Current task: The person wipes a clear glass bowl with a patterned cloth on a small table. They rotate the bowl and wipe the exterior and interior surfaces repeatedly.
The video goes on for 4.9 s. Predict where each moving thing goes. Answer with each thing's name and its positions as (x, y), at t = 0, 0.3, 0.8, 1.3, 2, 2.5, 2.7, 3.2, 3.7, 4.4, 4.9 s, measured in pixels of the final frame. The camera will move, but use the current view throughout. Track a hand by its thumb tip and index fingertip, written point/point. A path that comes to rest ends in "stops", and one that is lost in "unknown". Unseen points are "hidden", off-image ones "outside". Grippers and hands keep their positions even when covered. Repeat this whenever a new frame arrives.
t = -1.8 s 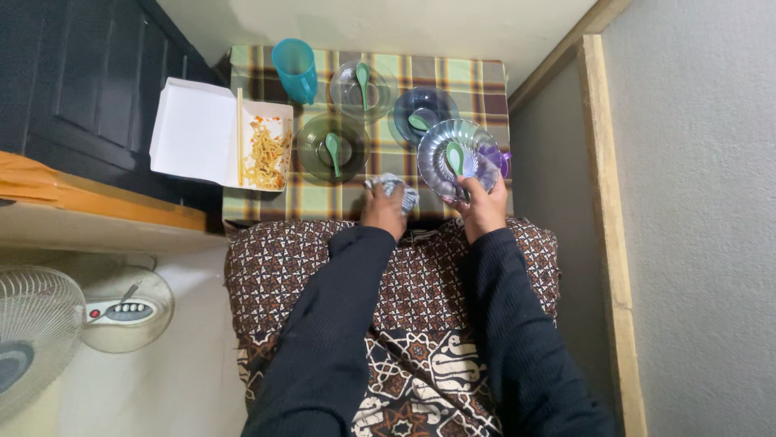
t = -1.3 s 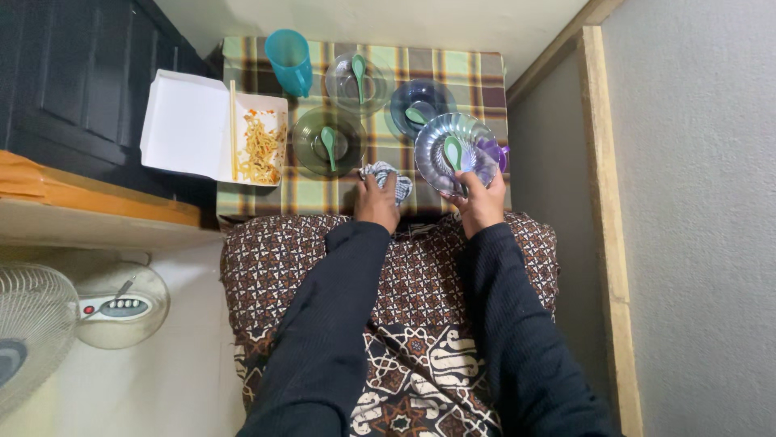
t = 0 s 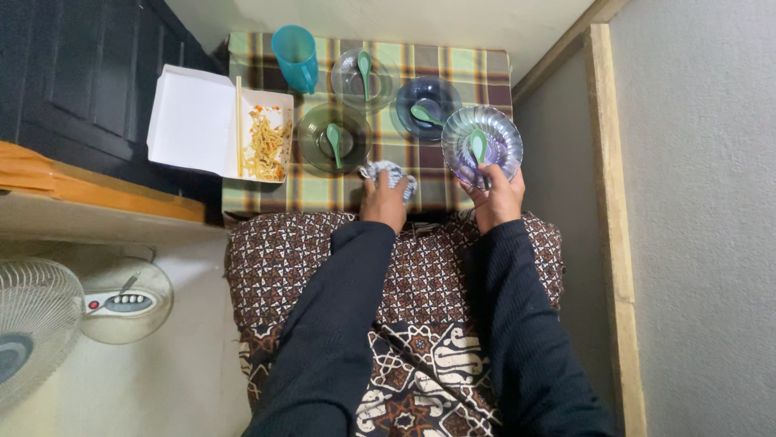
clear fluted glass bowl: (481, 146) (484, 149) (483, 144) (478, 143) (494, 136) (503, 139) (504, 139) (496, 147) (484, 147) (404, 172) (360, 141)
blue and white patterned cloth: (388, 178) (430, 199) (429, 202) (410, 188) (425, 191) (397, 175) (432, 195) (423, 178) (400, 171) (409, 183) (405, 174)
green plastic soup spoon: (479, 149) (480, 151) (479, 148) (474, 147) (493, 141) (502, 146) (504, 147) (496, 152) (482, 154) (396, 175) (355, 153)
left hand: (399, 207)/(407, 182) (422, 228)/(444, 204) (419, 231)/(442, 212) (406, 216)/(425, 191) (419, 225)/(439, 196) (404, 203)/(411, 174) (423, 226)/(443, 203) (419, 209)/(436, 182) (412, 204)/(417, 172) (399, 179)/(368, 154) (353, 149)/(338, 138)
right hand: (483, 166)/(493, 149) (486, 167)/(495, 151) (487, 166)/(496, 150) (482, 166)/(492, 146) (498, 164)/(507, 148) (507, 165)/(515, 154) (507, 165)/(516, 153) (501, 169)/(510, 153) (489, 172)/(498, 151) (410, 196)/(424, 160) (383, 196)/(408, 164)

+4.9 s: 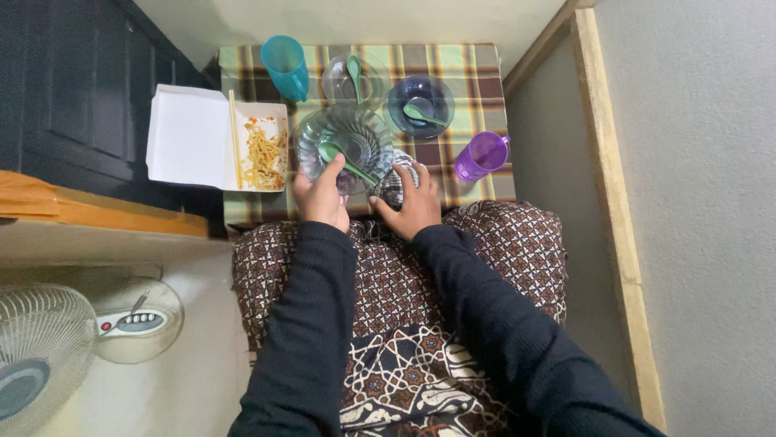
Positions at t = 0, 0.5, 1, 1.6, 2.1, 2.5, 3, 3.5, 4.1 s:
clear fluted glass bowl: (346, 149) (333, 144) (328, 149) (323, 176) (338, 170) (344, 167) (345, 168) (339, 163) (339, 162)
blue and white patterned cloth: (396, 177) (404, 170) (405, 178) (395, 179) (409, 168) (406, 173) (415, 166) (405, 168) (408, 180)
green plastic soup spoon: (342, 161) (330, 156) (325, 159) (315, 189) (333, 180) stops
left hand: (339, 158)/(324, 149) (327, 155)/(311, 148) (324, 157)/(307, 146) (316, 183)/(302, 168) (331, 177)/(319, 166) stops
right hand: (376, 201)/(398, 167) (386, 193)/(403, 169) (409, 200)/(409, 177) (400, 198)/(388, 182) (412, 188)/(406, 170) (406, 193)/(401, 175) (417, 191)/(407, 172) (408, 189)/(396, 175) (398, 206)/(403, 192)

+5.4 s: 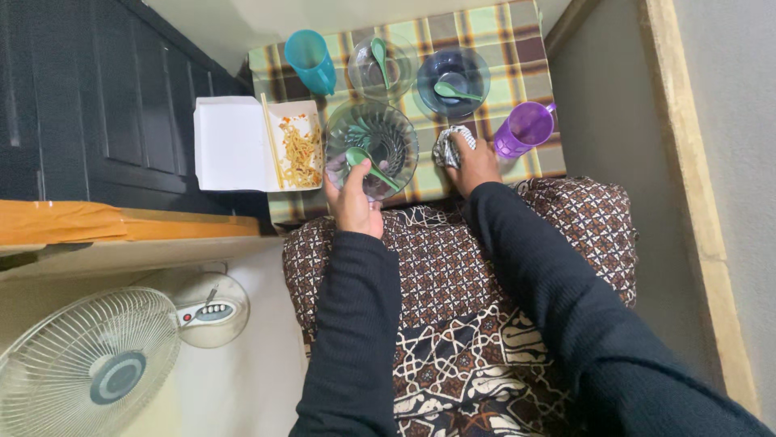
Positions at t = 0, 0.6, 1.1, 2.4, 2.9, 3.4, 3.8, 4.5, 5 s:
blue and white patterned cloth: (453, 146) (431, 159) (437, 155) (414, 174) (406, 182) (401, 192) (427, 161) (411, 180) (412, 175)
right hand: (446, 168)/(452, 136) (431, 182)/(424, 159) (435, 181)/(431, 153) (412, 197)/(403, 166) (409, 202)/(409, 181) (406, 212)/(397, 185) (422, 187)/(421, 156) (413, 207)/(403, 177) (414, 203)/(405, 170)

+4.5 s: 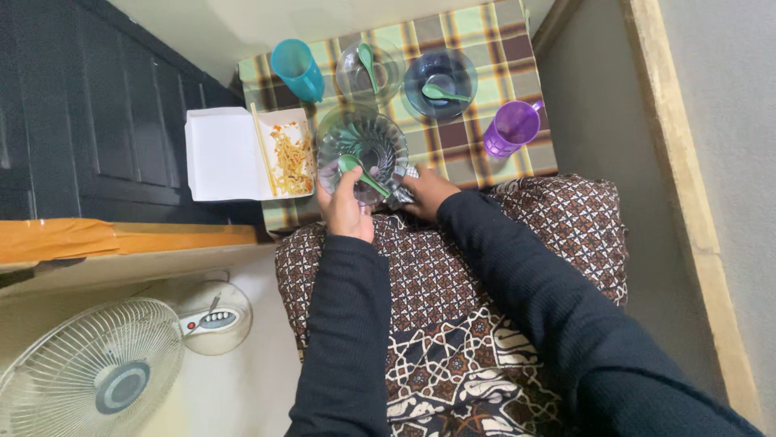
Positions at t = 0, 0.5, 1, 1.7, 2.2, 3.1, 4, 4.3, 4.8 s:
blue and white patterned cloth: (404, 183) (405, 179) (406, 178) (415, 162) (427, 150) (404, 181) (421, 163) (416, 158) (410, 174)
right hand: (407, 211)/(396, 180) (407, 206)/(398, 174) (409, 204)/(399, 174) (415, 190)/(410, 155) (425, 180)/(425, 145) (411, 204)/(401, 179) (417, 195)/(407, 169) (417, 188)/(408, 167) (412, 199)/(398, 176)

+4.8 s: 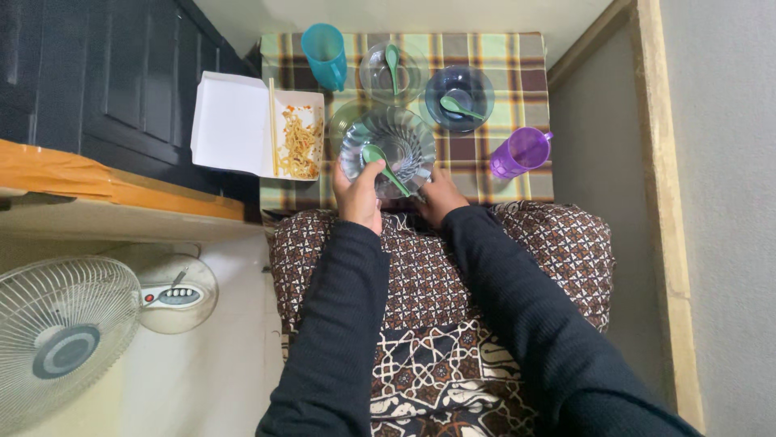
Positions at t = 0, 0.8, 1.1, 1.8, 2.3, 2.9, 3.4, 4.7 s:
blue and white patterned cloth: (421, 178) (450, 157) (428, 172) (452, 155) (445, 153) (457, 155) (454, 154) (444, 172)
right hand: (418, 203)/(409, 178) (435, 187)/(437, 160) (422, 201)/(417, 179) (438, 180)/(440, 153) (437, 189)/(436, 163) (445, 181)/(439, 161) (447, 179)/(441, 159) (415, 199)/(415, 180)

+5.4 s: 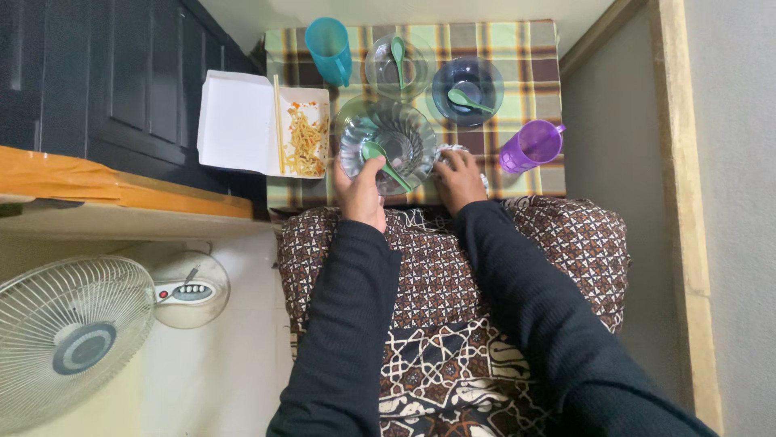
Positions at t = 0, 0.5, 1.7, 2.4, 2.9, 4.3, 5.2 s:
blue and white patterned cloth: (457, 161) (452, 153) (432, 178) (442, 159) (434, 169) (457, 152) (418, 175)
right hand: (437, 179)/(435, 165) (437, 174)/(439, 153) (418, 203)/(408, 187) (431, 193)/(427, 173) (424, 202)/(413, 179) (446, 178)/(442, 153) (413, 203)/(406, 187)

